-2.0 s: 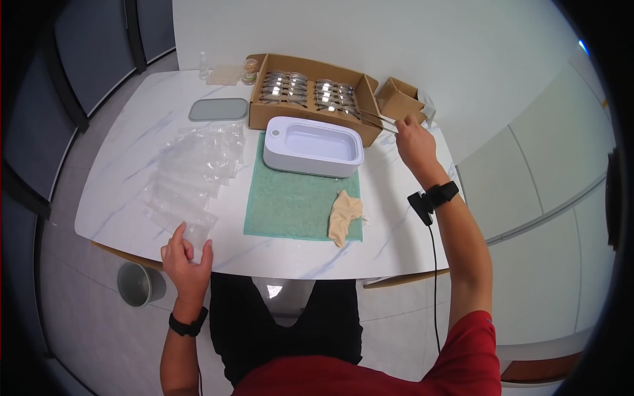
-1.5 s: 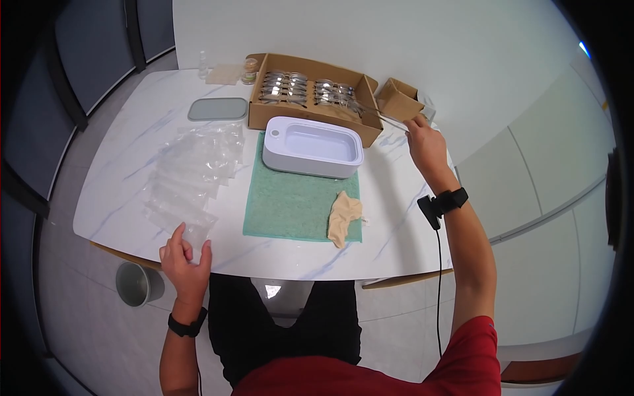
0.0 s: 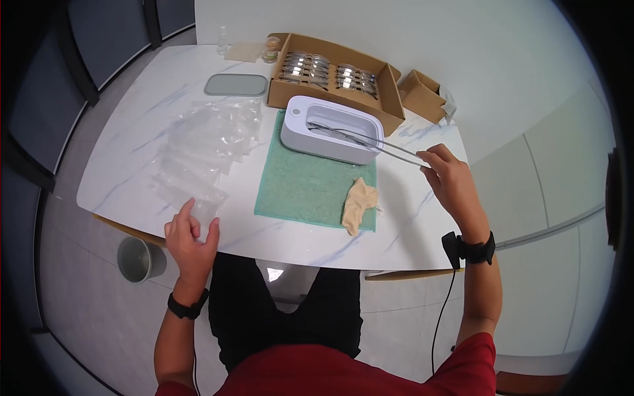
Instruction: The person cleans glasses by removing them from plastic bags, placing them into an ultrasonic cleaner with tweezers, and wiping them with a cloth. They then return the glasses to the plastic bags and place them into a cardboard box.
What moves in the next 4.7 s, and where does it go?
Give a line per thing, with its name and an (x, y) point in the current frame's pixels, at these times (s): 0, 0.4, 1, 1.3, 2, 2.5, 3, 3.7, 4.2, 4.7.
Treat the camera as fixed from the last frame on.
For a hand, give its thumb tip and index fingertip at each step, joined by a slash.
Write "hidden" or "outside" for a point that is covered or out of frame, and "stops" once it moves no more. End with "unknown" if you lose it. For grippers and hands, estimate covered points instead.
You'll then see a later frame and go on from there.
long metal tweezers: (386, 148) (396, 153) (397, 148) (395, 145) (399, 150) (384, 192) (401, 101) (407, 102) (398, 148) (396, 148)
thin-framed glasses with black temples: (339, 133) (336, 132) (336, 128) (336, 127) (331, 116) (311, 178) stops
thin-framed glasses with black temples: (356, 87) (356, 87) (356, 87) (356, 87) (356, 87) (356, 87) (356, 87) (358, 80) (337, 121) (337, 128)
right hand: (427, 169)/(425, 156) (437, 176)/(435, 163) (431, 168)/(429, 155) (431, 167)/(428, 156) (441, 187)/(438, 172) (429, 209)/(425, 194) (424, 117)/(425, 113) (437, 122)/(435, 115) (437, 174)/(434, 161) (432, 170)/(430, 155)

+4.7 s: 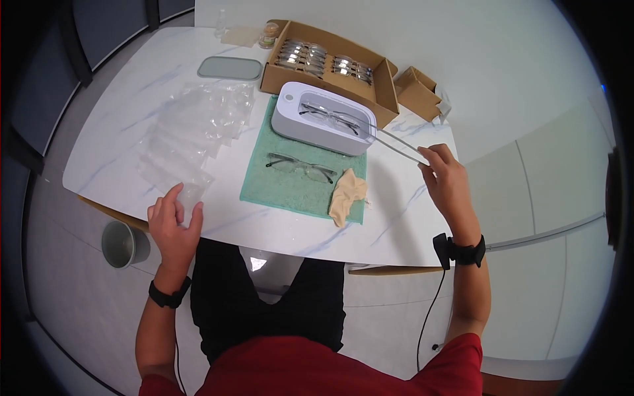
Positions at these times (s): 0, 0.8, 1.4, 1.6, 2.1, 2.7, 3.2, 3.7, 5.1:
long metal tweezers: (389, 141) (400, 165) stops
beige wiping cloth: (347, 195) (347, 195) (347, 195) (347, 195) (347, 195) (347, 195) (349, 198) (359, 196) (313, 205)
left hand: (195, 205)/(183, 185) (195, 208)/(178, 185) (256, 108)/(286, 91) (261, 109)/(288, 97) (268, 106)/(290, 99) (200, 189)/(202, 169) (277, 164)/(282, 147) (288, 174)/(283, 176) (303, 190)/(311, 194)
right hand: (425, 165)/(425, 150) (406, 183)/(415, 177) (378, 212)/(379, 216) (375, 214)/(377, 218) (376, 214)/(378, 217) (338, 184)/(340, 169) (351, 200)/(363, 183) (367, 200)/(370, 194) (329, 202)/(316, 197)

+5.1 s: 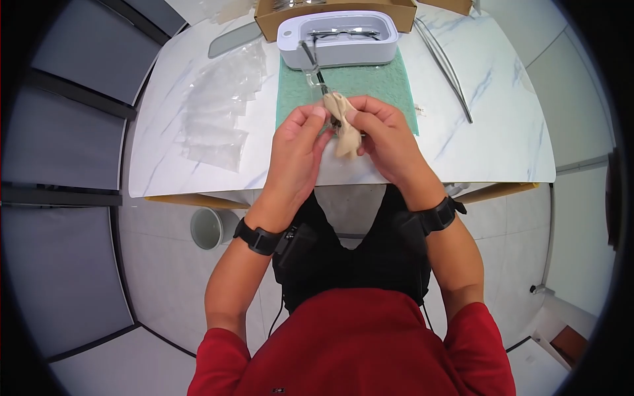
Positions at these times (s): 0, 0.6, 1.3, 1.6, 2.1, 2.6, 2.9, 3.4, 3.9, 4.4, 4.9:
thin-framed glasses with black temples: (320, 82) (333, 116) (319, 96) (336, 129) (334, 171) (316, 151) (301, 150) (308, 149) (285, 143) (288, 145) (270, 154)
beige wiping cloth: (343, 124) (343, 73) (334, 138) (376, 81) stops
left hand: (315, 108)/(329, 111) (322, 141)/(324, 145) (296, 118)/(304, 129) (303, 156)/(308, 162) (288, 193)/(284, 198) (258, 177)/(255, 172) (251, 172)/(250, 168) (229, 169)/(214, 166) (225, 163)/(219, 170) (222, 164)/(216, 170) (220, 172)/(217, 175)
right hand: (348, 112)/(336, 112) (357, 94)/(344, 81) (340, 124)/(340, 120) (386, 86)/(382, 64) (351, 152)/(349, 148) (339, 145)/(338, 139) (321, 145)/(321, 140) (330, 144)/(331, 137) (313, 147)/(314, 140) (316, 155)/(316, 147) (299, 168)/(299, 160)

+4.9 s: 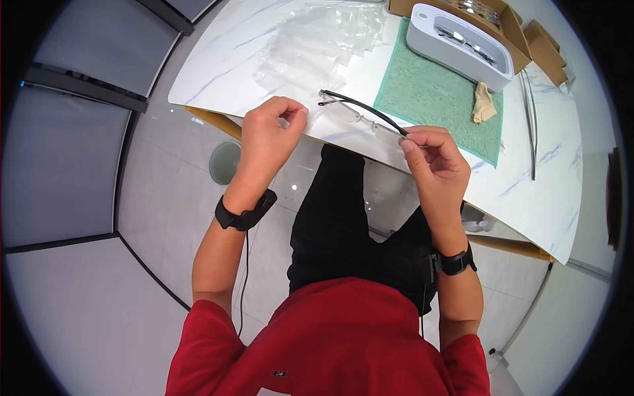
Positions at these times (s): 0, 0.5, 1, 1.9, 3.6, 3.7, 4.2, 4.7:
thin-framed glasses with black temples: (364, 117) (369, 117) (364, 123) (360, 126) (355, 135) stops
right hand: (406, 146)/(411, 138) (409, 147)/(414, 140) (403, 152)/(408, 145) (396, 156)/(402, 151) (391, 163)/(396, 157) stops

